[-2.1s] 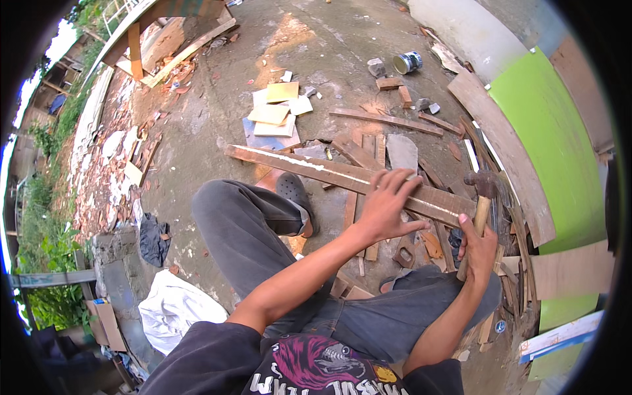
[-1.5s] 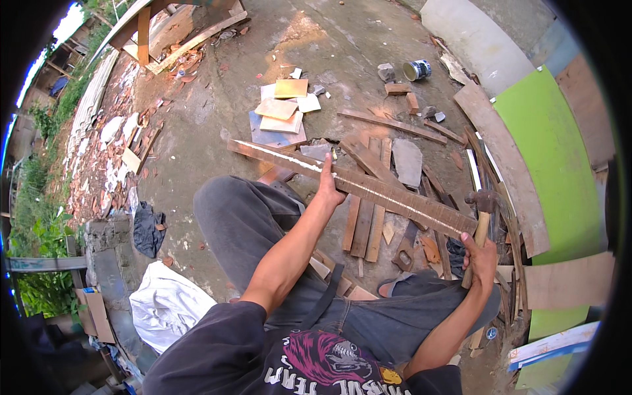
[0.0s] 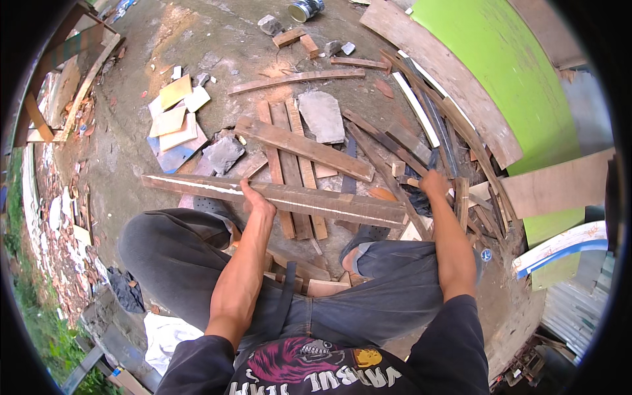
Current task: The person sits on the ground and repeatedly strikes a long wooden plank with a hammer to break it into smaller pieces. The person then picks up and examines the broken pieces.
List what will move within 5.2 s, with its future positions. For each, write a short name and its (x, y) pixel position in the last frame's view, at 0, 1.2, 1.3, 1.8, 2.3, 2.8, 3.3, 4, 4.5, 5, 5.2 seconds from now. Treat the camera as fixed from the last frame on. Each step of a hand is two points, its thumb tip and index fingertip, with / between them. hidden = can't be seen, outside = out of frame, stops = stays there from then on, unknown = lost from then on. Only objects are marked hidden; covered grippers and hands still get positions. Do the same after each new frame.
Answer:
long wooden plank with white stripe: (276, 197) (249, 174) stops
wooden-handled hammer: (408, 180) (421, 189) stops
small slatted wooden stool: (306, 279) (306, 279) (306, 279) (306, 279) (288, 298) (303, 344) (302, 367) (299, 369) (288, 351) stops
left hand: (245, 175)/(256, 180) (224, 243)/(221, 252) (232, 280)/(225, 288) (317, 328)/(308, 335) (284, 321)/(290, 322) (303, 362)/(310, 356) (312, 371)/(307, 382) (311, 350)/(287, 355) (323, 263)/(294, 258) (226, 300)/(223, 291) (219, 302)/(217, 289)
right hand: (423, 176)/(429, 175) (338, 218)/(343, 196) (337, 244)/(343, 223) (361, 269)/(365, 257) (293, 274)/(306, 243) (300, 321)/(304, 300) (310, 343)/(308, 329) (380, 255)/(383, 242) (346, 229)/(349, 229) (306, 284)/(312, 277) (310, 301)/(319, 286)

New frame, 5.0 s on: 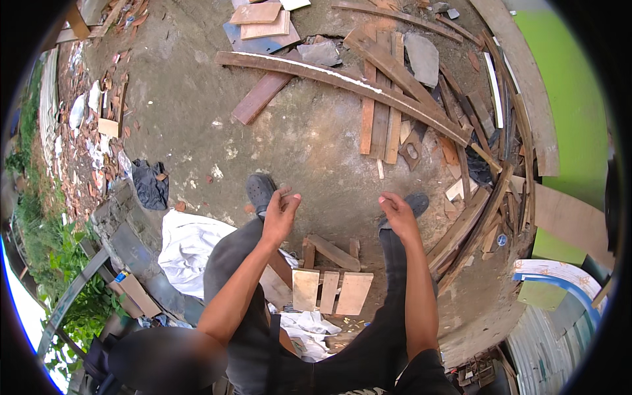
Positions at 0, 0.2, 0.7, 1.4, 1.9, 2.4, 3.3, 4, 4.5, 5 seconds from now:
long wooden plank with white stripe: (348, 84) (348, 84) (348, 84) (348, 84) (348, 84) (348, 84) (348, 84) (348, 84) (348, 84) (330, 75)
shorter thick wooden beam: (367, 104) (367, 104) (367, 104) (367, 104) (370, 101) (371, 135) (278, 170) (289, 209) (295, 225) (255, 186)
left hand: (299, 200)/(291, 191) (294, 200)/(289, 187) (287, 218)/(277, 199) (292, 217)/(281, 193) (308, 225)/(303, 200) (312, 211)/(303, 184) (205, 187)/(239, 151) (253, 231)/(280, 191) (296, 237)/(298, 217) (207, 185)/(215, 175)
right hand: (383, 199)/(383, 195) (378, 217)/(385, 206) (396, 228)/(409, 212) (366, 162)/(379, 151) (360, 142)/(377, 132) (386, 170)/(391, 173) (359, 225)/(360, 205) (338, 228)/(344, 202) (308, 247)/(296, 239) (360, 110)/(370, 82)

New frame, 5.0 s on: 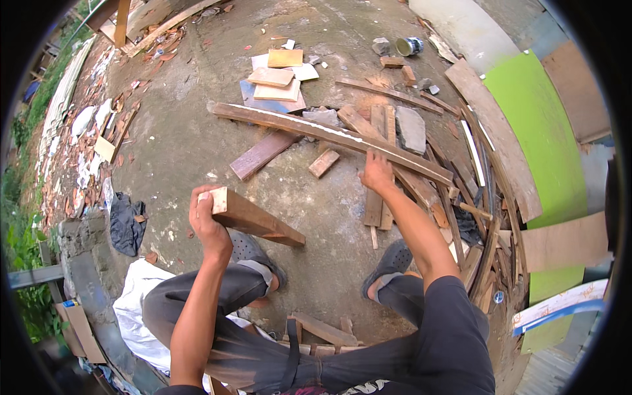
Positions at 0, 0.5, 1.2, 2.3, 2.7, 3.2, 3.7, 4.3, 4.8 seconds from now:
long wooden plank with white stripe: (336, 136) (324, 146) (359, 197) (320, 218) (354, 202) (351, 235) (342, 245) (352, 246) (354, 246)
shorter thick wooden beam: (255, 219) (228, 204) (208, 273) (192, 226) (192, 234) (194, 234) (190, 252) (198, 241) (201, 242)
left hand: (205, 195)/(216, 190) (199, 192)/(211, 188) (213, 198)/(189, 199) (183, 210)/(162, 207) (185, 196)/(173, 192) (172, 202)/(168, 195) (171, 227)/(170, 224) (181, 220)/(175, 216) (185, 217)/(180, 214)
right hand: (360, 175)/(371, 147) (358, 165)/(360, 147) (398, 226)/(408, 200) (344, 234)/(348, 216) (369, 215)/(375, 194) (365, 243)/(369, 222) (357, 256)/(362, 229) stops

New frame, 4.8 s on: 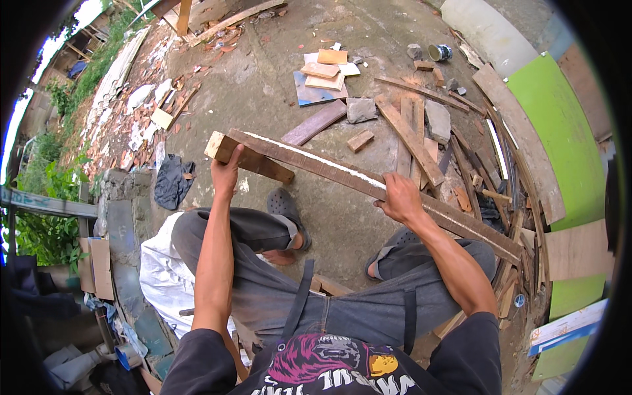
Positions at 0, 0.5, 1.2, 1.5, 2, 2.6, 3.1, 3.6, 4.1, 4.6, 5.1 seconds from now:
long wooden plank with white stripe: (377, 189) (379, 190) (369, 151) (355, 138) (362, 128) (367, 132) (371, 127) (381, 123) (375, 120) (358, 122) (351, 130)
shorter thick wooden beam: (252, 161) (251, 161) (254, 157) (261, 157) (258, 147) (258, 148) (260, 147) (265, 145) stops
left hand: (241, 147)/(236, 150) (241, 146)/(234, 149) (247, 138)/(235, 137) (252, 133)/(238, 130) (224, 114)/(237, 108) (215, 106)/(233, 99) (198, 117)/(217, 100) (215, 108)/(236, 94) (220, 107)/(244, 96) (224, 102)/(239, 97) (220, 102)/(229, 98)
right hand: (379, 203)/(386, 179) (377, 203)/(386, 178) (388, 183)/(400, 147) (404, 177)/(409, 134) (412, 168)/(407, 121) (413, 175)/(410, 126) (428, 162)/(421, 115) (434, 159)/(428, 114) (431, 152)/(424, 109) (418, 154)/(415, 116) (394, 159)/(395, 128)

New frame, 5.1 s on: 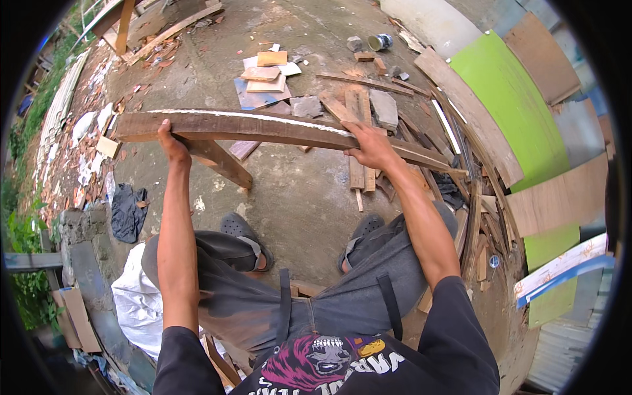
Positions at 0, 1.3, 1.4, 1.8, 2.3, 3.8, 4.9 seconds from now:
long wooden plank with white stripe: (301, 131) (286, 142) (285, 142) (290, 120) (304, 119) (374, 122) (353, 120)
shorter thick wooden beam: (215, 160) (217, 158) (217, 160) (211, 159) (207, 163) (207, 166) (205, 168)
left hand: (164, 121)/(172, 116) (184, 116)/(189, 114) (183, 117)/(189, 115) (171, 114)/(180, 109) (157, 139)/(183, 123) (157, 125)/(170, 112) (153, 130)/(166, 123)
right hand: (348, 153)/(344, 123) (350, 176)/(352, 145) (351, 176)/(351, 150) (378, 146)/(370, 117) (416, 146)/(409, 118) (429, 141)/(424, 113) (427, 139)/(431, 112)

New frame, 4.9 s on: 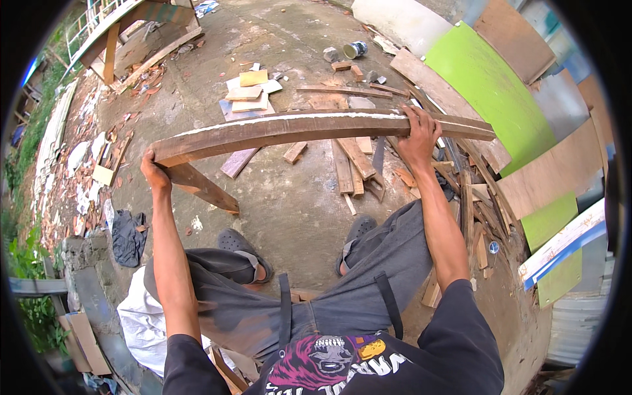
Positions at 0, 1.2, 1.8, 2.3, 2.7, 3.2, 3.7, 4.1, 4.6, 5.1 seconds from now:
long wooden plank with white stripe: (331, 125) (300, 141) (330, 134) (331, 156) (330, 170) (329, 184) (334, 188) (335, 196) (336, 197) (334, 190)
shorter thick wooden beam: (199, 186) (193, 190) (192, 189) (193, 196) (191, 197) (188, 200) (192, 196) (191, 199) (184, 207) (184, 208)
left hand: (148, 153)/(160, 146) (138, 158)/(152, 146) (159, 155)/(155, 179) (154, 168)/(158, 189) (133, 181)/(152, 185) (175, 186)/(166, 190) (191, 186)/(186, 190) (190, 192)/(187, 192) (171, 200)/(169, 202) (176, 196)/(172, 200)
right hand: (405, 135)/(404, 108) (388, 151)/(384, 124) (378, 145)/(372, 123) (359, 162)/(353, 142) (362, 178)/(354, 155) (357, 187)/(351, 171) (347, 187)/(343, 179) (345, 202)/(343, 187) (339, 207)/(345, 187) (334, 199)/(339, 181)

